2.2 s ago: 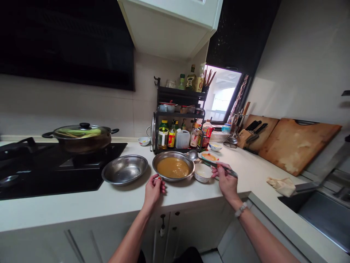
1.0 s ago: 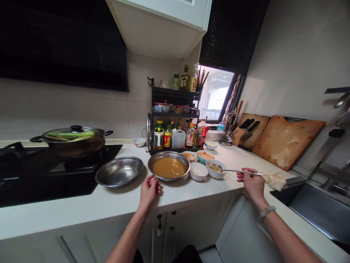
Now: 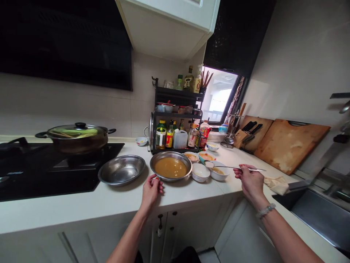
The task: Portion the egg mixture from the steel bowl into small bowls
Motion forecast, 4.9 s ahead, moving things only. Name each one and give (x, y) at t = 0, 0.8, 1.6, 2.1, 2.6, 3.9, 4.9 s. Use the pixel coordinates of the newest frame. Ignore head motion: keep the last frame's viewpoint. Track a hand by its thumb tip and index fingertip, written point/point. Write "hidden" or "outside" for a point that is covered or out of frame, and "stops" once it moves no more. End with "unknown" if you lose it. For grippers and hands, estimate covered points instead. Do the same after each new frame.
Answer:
long-handled steel ladle: (231, 168) (200, 165) (233, 172) (236, 175) (239, 174) (208, 165) (234, 173)
right hand: (239, 164)/(241, 165) (206, 167)/(203, 166) (238, 173)/(236, 172) (244, 170)/(245, 172) (246, 170)/(247, 171) (216, 161)/(217, 163) (239, 170)/(239, 171)

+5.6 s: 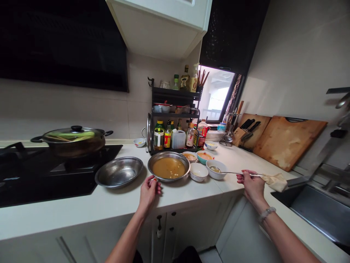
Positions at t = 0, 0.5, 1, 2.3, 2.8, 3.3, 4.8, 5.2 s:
long-handled steel ladle: (234, 173) (237, 173) (236, 169) (225, 161) (230, 171) (238, 172) (199, 159) (230, 166)
right hand: (241, 169)/(243, 171) (244, 169)/(246, 170) (243, 166)/(246, 167) (231, 160)/(229, 160) (234, 172)/(232, 171) (247, 168)/(248, 170) (208, 166)/(204, 163) (236, 167)/(233, 166)

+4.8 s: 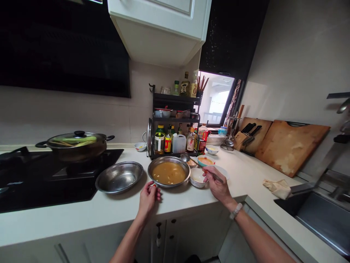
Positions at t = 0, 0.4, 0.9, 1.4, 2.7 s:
long-handled steel ladle: (198, 164) (230, 172) (232, 180) (240, 178) (188, 170)
right hand: (207, 172)/(203, 169) (236, 172)/(233, 172) (240, 176)/(239, 178) (248, 172)/(249, 174) (196, 176)/(192, 173)

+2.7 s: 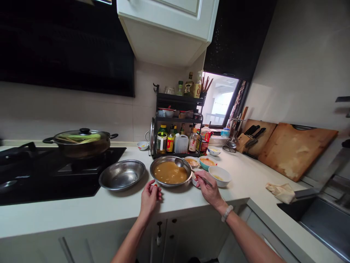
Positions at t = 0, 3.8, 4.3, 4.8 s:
long-handled steel ladle: (191, 170) (217, 168) (243, 181) (242, 182)
right hand: (198, 176)/(195, 174) (226, 174)/(221, 171) (249, 185)/(244, 184) (253, 178)/(252, 180)

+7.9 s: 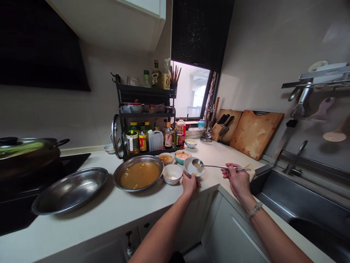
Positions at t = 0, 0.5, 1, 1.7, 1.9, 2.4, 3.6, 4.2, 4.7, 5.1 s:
long-handled steel ladle: (218, 167) (216, 166) (211, 164) (158, 168) (168, 158) (171, 157) (166, 159) (172, 157) (174, 160) (177, 158)
right hand: (226, 163)/(227, 164) (225, 162)/(225, 163) (218, 160)/(219, 161) (165, 175)/(162, 172) (174, 164)/(172, 161) (173, 154)/(172, 155) (171, 153)/(173, 155) (175, 156)/(175, 156) (177, 155)/(176, 157) (183, 153)/(182, 155)

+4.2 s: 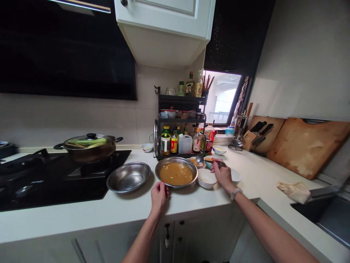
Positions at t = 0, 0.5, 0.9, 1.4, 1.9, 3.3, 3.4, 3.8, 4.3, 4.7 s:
long-handled steel ladle: (210, 161) (209, 164) (212, 163) (212, 161) (209, 162) (211, 163) (211, 163) (214, 163) (210, 161) (202, 166)
right hand: (214, 161)/(212, 160) (213, 160)/(211, 162) (218, 159)/(216, 160) (219, 158)/(219, 159) (215, 157)/(216, 159) (218, 159)/(217, 161) (218, 159)/(218, 161) (220, 158)/(220, 160) (218, 157)/(218, 159) (208, 169)/(205, 167)

